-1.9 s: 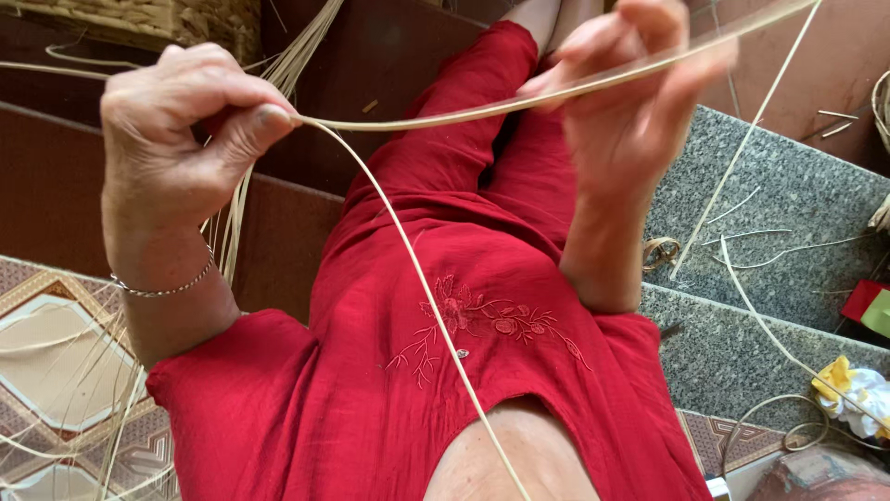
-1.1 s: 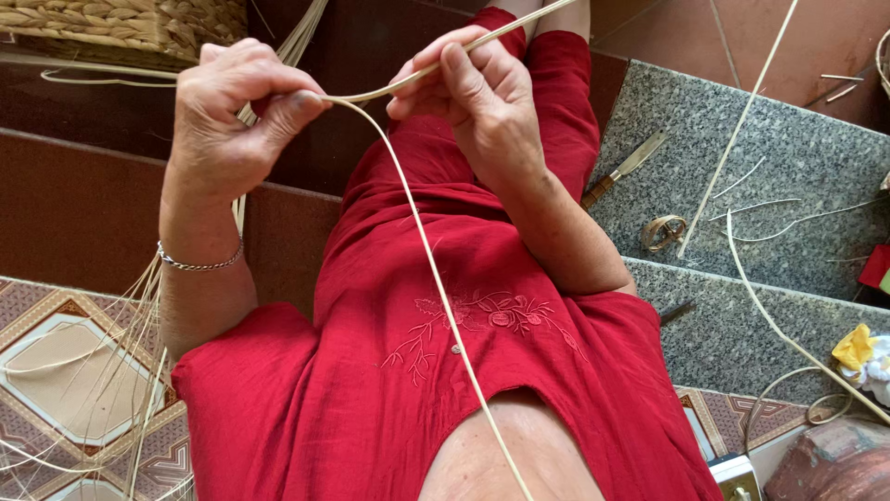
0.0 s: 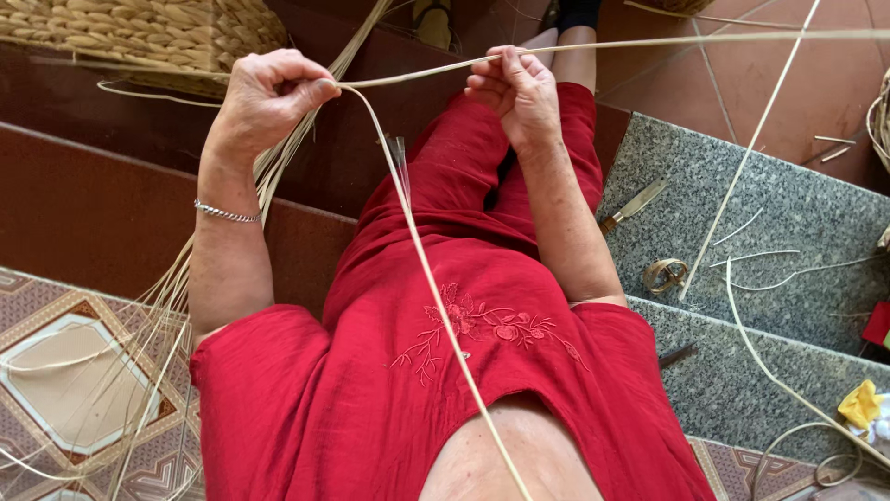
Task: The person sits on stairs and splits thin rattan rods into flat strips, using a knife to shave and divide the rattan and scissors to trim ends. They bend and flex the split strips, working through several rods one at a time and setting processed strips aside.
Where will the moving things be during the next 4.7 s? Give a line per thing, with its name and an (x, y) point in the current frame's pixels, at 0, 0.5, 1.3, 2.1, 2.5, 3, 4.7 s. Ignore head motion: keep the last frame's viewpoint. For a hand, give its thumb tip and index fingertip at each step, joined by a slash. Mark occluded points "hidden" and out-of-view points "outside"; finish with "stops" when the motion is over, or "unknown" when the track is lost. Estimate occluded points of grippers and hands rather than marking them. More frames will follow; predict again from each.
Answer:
long rattan rod: (341, 86) (342, 86) (431, 87) (179, 285) (356, 332) (380, 252) (454, 150)
thin flat rattan strip: (501, 56) (503, 61) (508, 78) outside (790, 294) (626, 171) (420, 284)
left hand: (338, 90)/(332, 83) (336, 93)/(335, 88) (425, 92)/(422, 91) (359, 482)/(400, 448) (397, 319)/(399, 281) (433, 257)/(428, 218) (329, 231)/(339, 213)
right hand: (516, 49)/(497, 53) (514, 46)/(498, 53) (507, 71)/(482, 69) outside (745, 345)/(645, 350) (694, 144)/(630, 158) (423, 171)/(418, 171)

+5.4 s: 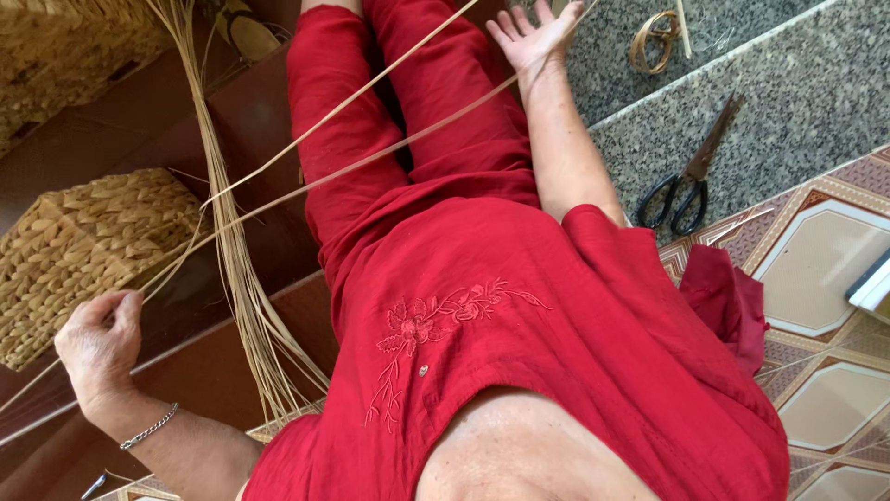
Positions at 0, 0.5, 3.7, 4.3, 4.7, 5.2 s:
long rattan rod: (348, 100) (466, 108) (213, 227) (192, 262) (171, 279) (176, 297)
thin flat rattan strip: (306, 189) (271, 202) hidden hidden hidden hidden
wooden-handled knife: hidden hidden hidden outside (414, 80) (384, 129)
left hand: (130, 301)/(126, 299) (117, 317)/(108, 314) (315, 76)/(320, 76) (327, 64)/(329, 48) (321, 84)/(314, 70) (328, 109)/(321, 110)

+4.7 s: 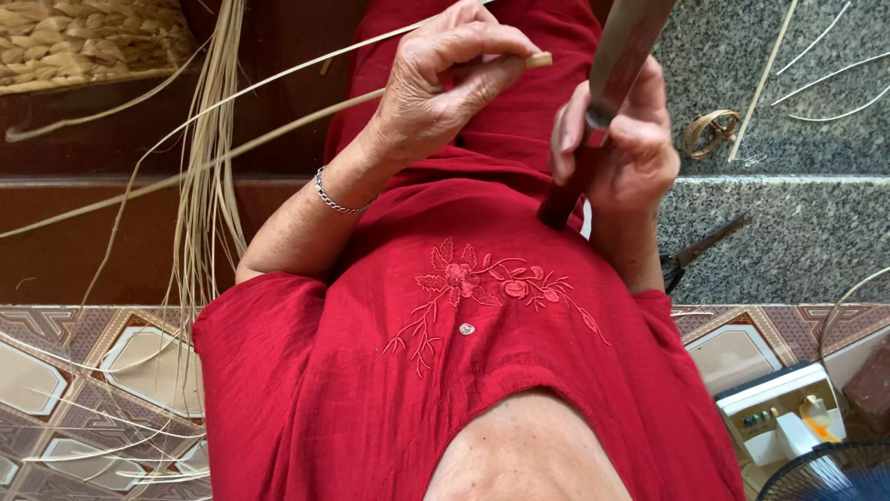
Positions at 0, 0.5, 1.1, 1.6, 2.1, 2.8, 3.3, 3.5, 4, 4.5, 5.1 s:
long rattan rod: (236, 153) (235, 172) (240, 178) (238, 179) (235, 179) (234, 175) (235, 175) (236, 171) (236, 160) (237, 161) (237, 106)
wooden-handled knife: (601, 111) (563, 143) (560, 154) (559, 155) (561, 153) (553, 146) (550, 145) (549, 146) (548, 143) stops
left hand: (523, 67)/(528, 52) (519, 95)/(511, 91) (516, 104)/(503, 104) (519, 103)/(503, 108) (522, 99)/(503, 103) (520, 92)/(498, 98) (521, 94)/(496, 101) (519, 96)/(494, 103) (521, 95)/(492, 100) (526, 96)/(498, 94) (521, 98)/(497, 92)
right hand: (637, 108)/(613, 49) (600, 133)/(539, 85) (598, 140)/(531, 97) (599, 132)/(533, 100) (605, 129)/(536, 97) (596, 128)/(533, 94) (592, 131)/(532, 97) (590, 130)/(530, 98) (589, 129)/(529, 97) (590, 125)/(531, 94) (591, 120)/(530, 94)

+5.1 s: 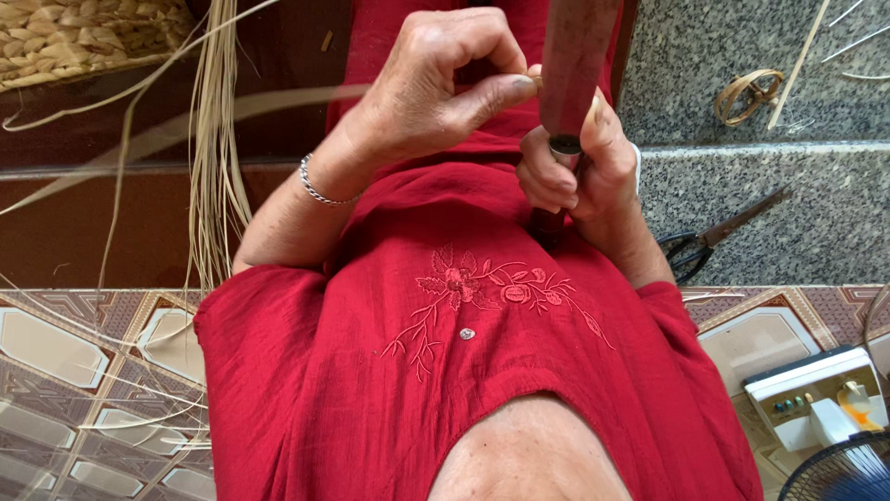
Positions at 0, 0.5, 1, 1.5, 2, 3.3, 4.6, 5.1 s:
long rattan rod: (236, 109) (240, 121) (236, 84) (236, 144) (234, 112) (238, 111) (253, 176) (266, 245)
wooden-handled knife: (565, 128) (563, 131) (552, 131) (548, 128) (545, 127) (551, 125) (649, 72) hidden
left hand: (531, 85)/(504, 79) (527, 80)/(497, 83) (513, 88)/(484, 88) (512, 76)/(495, 75) (505, 76)/(476, 82) (514, 77)/(486, 83) (497, 68)/(499, 71) (495, 90)/(504, 84)
right hand: (606, 107)/(540, 79) (603, 114)/(533, 81) (585, 109)/(527, 91) (575, 111)/(527, 95) (580, 111)/(516, 79) (586, 86)/(527, 84) (702, 28)/(671, 23) unknown

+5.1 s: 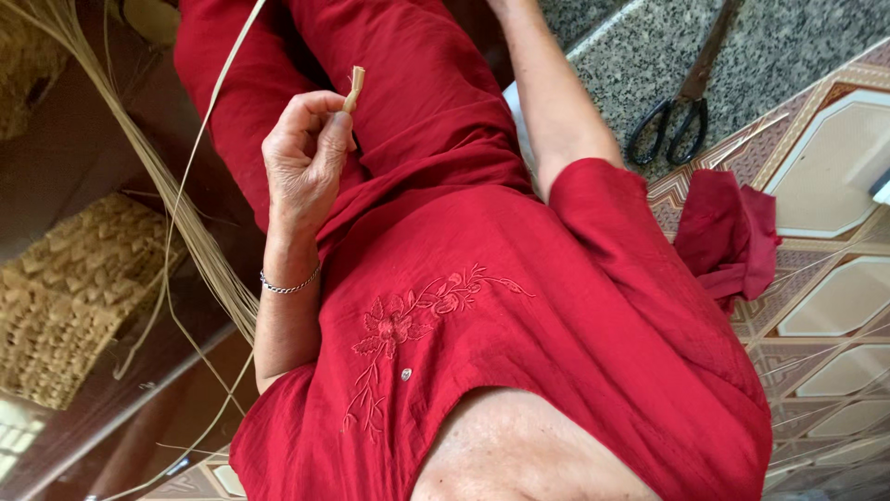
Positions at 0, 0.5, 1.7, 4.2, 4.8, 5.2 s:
long rattan rod: (250, 359) (241, 340) (239, 293) (217, 325) (209, 323) (209, 317)
wooden-handled knife: hidden hidden hidden outside (411, 111) (409, 115)
black-handled scissors: (691, 90) hidden (442, 108) (678, 80) stops
left hand: (346, 117)/(347, 108) (370, 114)/(367, 109) (379, 58)/(383, 59) (325, 66)/(326, 65) (345, 92)/(339, 98) (342, 92)/(339, 98)

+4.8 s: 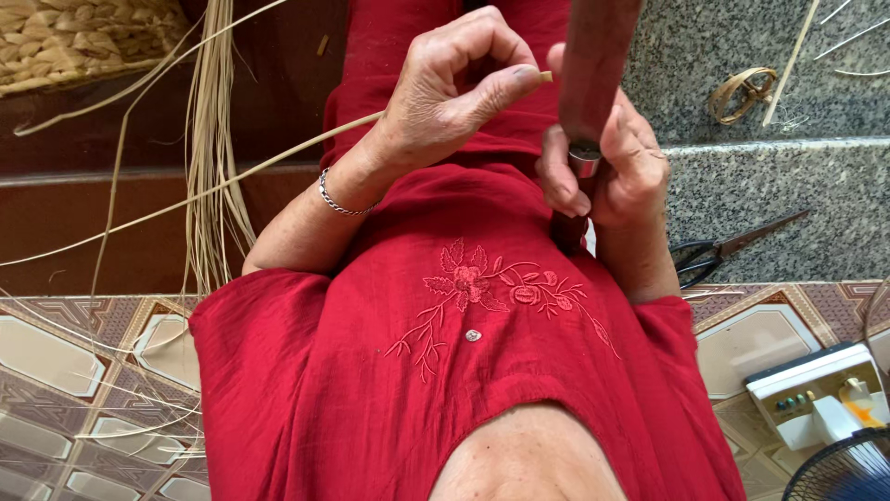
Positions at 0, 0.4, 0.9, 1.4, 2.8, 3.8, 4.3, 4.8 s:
wooden-handled knife: (585, 135) (575, 136) (575, 137) (574, 140) (566, 143) stops
left hand: (534, 77)/(520, 77) (531, 76)/(520, 77) (536, 77)/(523, 81) (533, 83)/(525, 88) (531, 85)/(510, 91) (537, 90)/(517, 94) (541, 95)/(516, 97) (544, 101)/(517, 97)
right hand: (628, 113)/(566, 58) (617, 116)/(549, 74) (618, 118)/(546, 77) (616, 124)/(549, 83) (610, 127)/(543, 89) (612, 134)/(546, 95) (610, 137)/(550, 98) (609, 141)/(551, 103)

